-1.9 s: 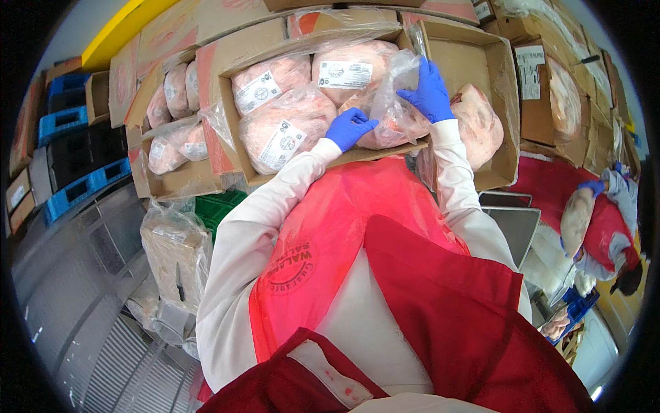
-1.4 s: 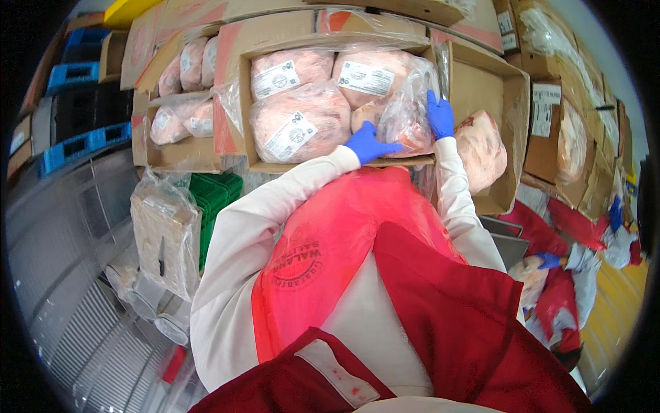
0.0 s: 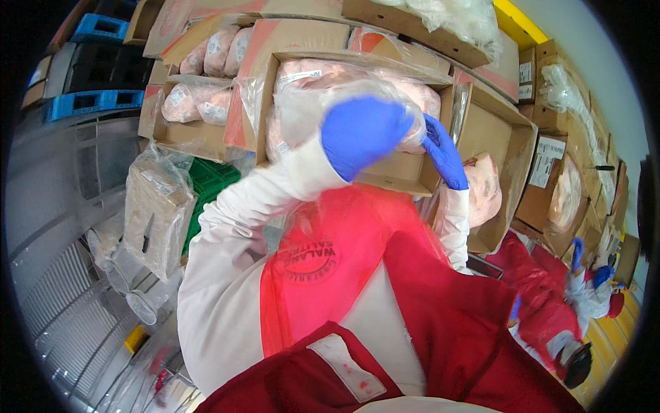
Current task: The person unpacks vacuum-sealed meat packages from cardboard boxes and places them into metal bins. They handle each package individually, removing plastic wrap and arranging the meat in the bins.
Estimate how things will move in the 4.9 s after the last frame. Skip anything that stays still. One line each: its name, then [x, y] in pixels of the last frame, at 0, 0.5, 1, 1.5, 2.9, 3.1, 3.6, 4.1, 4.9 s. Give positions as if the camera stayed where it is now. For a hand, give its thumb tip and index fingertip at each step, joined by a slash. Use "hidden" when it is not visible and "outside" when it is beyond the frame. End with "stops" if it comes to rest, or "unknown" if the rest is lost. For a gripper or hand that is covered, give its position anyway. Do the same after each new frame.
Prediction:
raw pork cut: [335, 139] [320, 195] [345, 139] [329, 133] [338, 138] [338, 138] [339, 142] [346, 149] [362, 128]
clear plastic wrap: [330, 105] [369, 103] [360, 77] [344, 90] [347, 96] [338, 100] [334, 102] [341, 112] [369, 77]
left hand: [405, 137]/[401, 120] outside [327, 112]/[300, 97] [272, 77]/[270, 80] [255, 80]/[251, 91] [260, 81]/[247, 77] [325, 141]/[310, 146] [276, 132]/[273, 140] [299, 55]/[295, 70]
right hand: [423, 139]/[427, 117] [370, 92]/[371, 93] [397, 88]/[383, 96] [422, 103]/[420, 119] [456, 156]/[458, 149] [460, 146]/[476, 129] [373, 146]/[369, 137] [433, 154]/[429, 152] [461, 65]/[457, 69]

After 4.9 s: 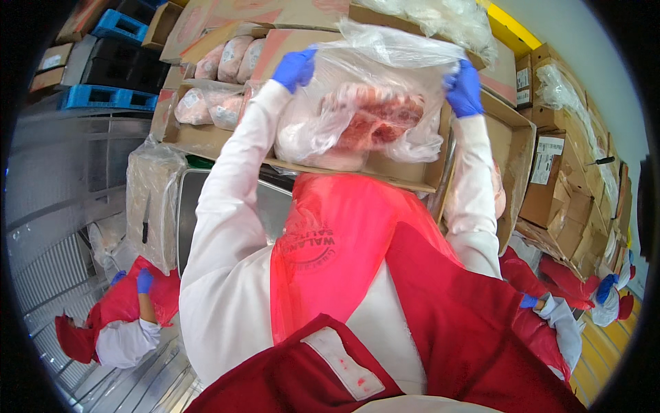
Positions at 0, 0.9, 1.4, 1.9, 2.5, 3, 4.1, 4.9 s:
raw pork cut: [371, 116] [346, 117] [340, 134] [341, 140] [324, 81] [358, 90] [353, 82] [372, 99]
clear plastic wrap: [376, 72] [361, 64] [324, 70] [334, 86] [306, 41] [340, 55] [397, 61] [389, 63]
white printed label: hidden hidden [337, 113] [333, 129] hidden hidden hidden hidden
left hand: [315, 49]/[311, 61] [273, 27]/[263, 42] [261, 25]/[267, 31] [282, 82]/[279, 75] outside/[236, 17] [335, 89]/[316, 38] [400, 111]/[395, 90] [390, 125]/[384, 103]
right hand: [458, 59]/[455, 63] [461, 69]/[461, 61] [377, 116]/[390, 93] [374, 72]/[372, 73] [387, 29]/[375, 32] [403, 45]/[399, 50] [407, 90]/[411, 86] [405, 91]/[405, 77]

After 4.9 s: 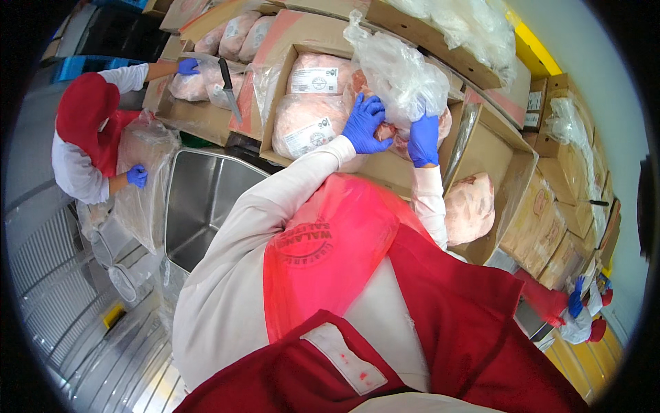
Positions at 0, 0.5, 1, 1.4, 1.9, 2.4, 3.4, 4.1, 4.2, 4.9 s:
raw pork cut: [376, 108] [402, 120] [391, 139] [408, 163] [383, 146] [442, 147] [408, 180] [410, 182] [410, 182] [432, 148]
clear plastic wrap: [400, 72] [460, 104] [428, 125] [432, 153] [419, 129] [470, 119] [436, 98] [452, 128] [460, 129] [413, 103]
left hand: [390, 138]/[388, 115] [403, 72]/[390, 55] [379, 76]/[362, 62] [401, 147]/[401, 123] [358, 91]/[358, 94] [421, 55]/[416, 72] outside [454, 141]/[453, 137] [469, 153]/[467, 146] [422, 90]/[422, 80]
right hand: [412, 107]/[414, 91] [478, 151]/[475, 138] [407, 141]/[454, 123] [455, 134]/[453, 135] [437, 156]/[442, 153] [530, 163]/[521, 166] [440, 104]/[432, 100] [466, 151]/[483, 130] [438, 175]/[451, 154] [412, 143]/[417, 132]

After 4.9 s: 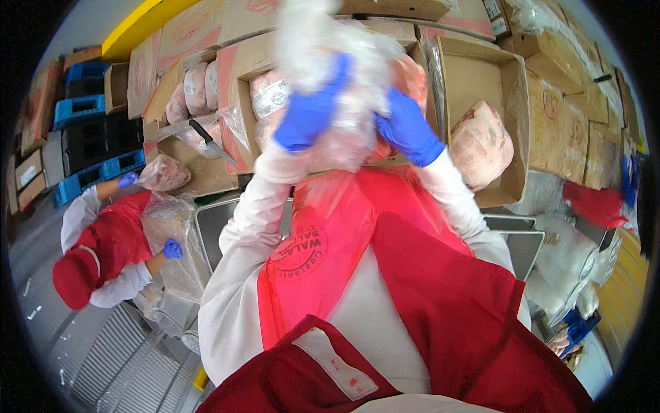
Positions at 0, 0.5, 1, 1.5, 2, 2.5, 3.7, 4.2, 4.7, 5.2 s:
raw pork cut: [376, 108] [321, 132] [317, 135] [317, 135] [317, 135] [321, 134] [326, 134] [327, 135] [328, 133] [336, 126]
clear plastic wrap: [335, 77] [262, 150] [263, 159] [266, 155] [266, 159] [260, 157] [266, 168] [267, 166] [264, 163] [265, 157]
white printed label: hidden [337, 141] [335, 148] [341, 146] [356, 27] [367, 83] [380, 99] [344, 103] outside hidden
left hand: [331, 61]/[334, 50] [233, 156]/[241, 153] [244, 158]/[248, 157] [252, 151]/[254, 151] [261, 162]/[255, 164] [301, 172]/[294, 161] [302, 173]/[299, 170] [301, 171]/[301, 171] [303, 174]/[302, 166] [307, 160]/[307, 158]
right hand: [368, 112]/[367, 99] [359, 140]/[354, 111] [354, 140]/[348, 123] [353, 134]/[352, 122] [386, 46]/[381, 43] [380, 78]/[379, 78] [395, 97]/[393, 97] [360, 101]/[360, 97] outside [405, 116]/[407, 104]

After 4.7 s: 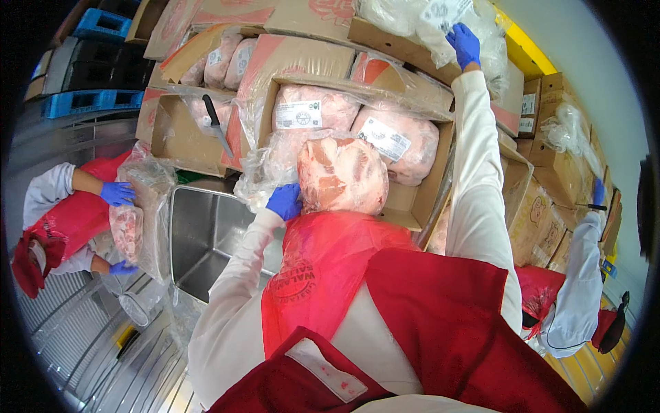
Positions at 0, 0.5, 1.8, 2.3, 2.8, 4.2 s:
raw pork cut: [342, 176] [358, 181] [417, 197] [411, 195] stops
clear plastic wrap: [268, 173] [276, 175] [361, 166] [355, 164] stops
left hand: [301, 199]/[302, 191] [315, 195]/[314, 192] [396, 227]/[384, 222] [380, 219]/[369, 214] [384, 224]/[375, 217] [386, 225]/[380, 219]
right hand: [455, 24]/[454, 22] [419, 194]/[424, 181] [447, 199]/[450, 185] [407, 224]/[409, 217] [403, 247]/[406, 243] [417, 224]/[415, 219]

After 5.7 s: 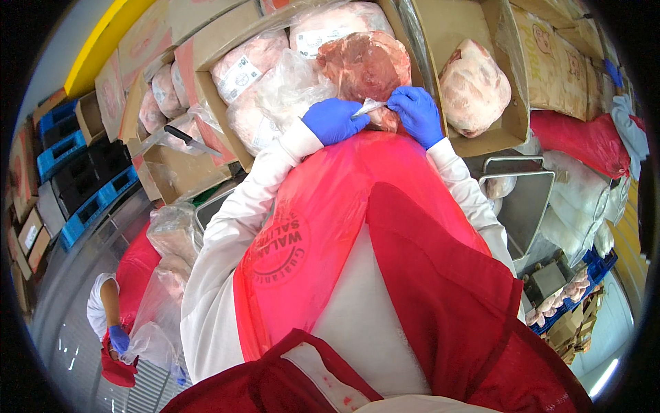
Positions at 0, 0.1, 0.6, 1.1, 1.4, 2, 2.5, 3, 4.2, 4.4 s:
raw pork cut: [365, 71] [366, 72] [366, 72] [366, 71] [366, 72] [366, 72] [369, 71] [367, 80] [441, 23] [452, 11]
clear plastic wrap: [292, 88] [292, 88] [293, 87] [294, 87] [294, 88] [295, 87] [298, 78] [341, 78] outside outside
left hand: [368, 121]/[361, 118] [368, 121]/[361, 118] [367, 121]/[362, 117] [368, 120]/[365, 115] [368, 121]/[366, 116] [368, 128]/[371, 121] [371, 115]/[373, 106] [231, 96]/[228, 92] [287, 138]/[281, 136] [304, 128]/[300, 126]
right hand: [394, 107]/[394, 102] [397, 107]/[396, 102] [401, 112]/[400, 108] [403, 114]/[404, 109] [396, 121]/[397, 104] [387, 126]/[378, 101] [399, 116]/[410, 92] [414, 89]/[420, 72] unknown

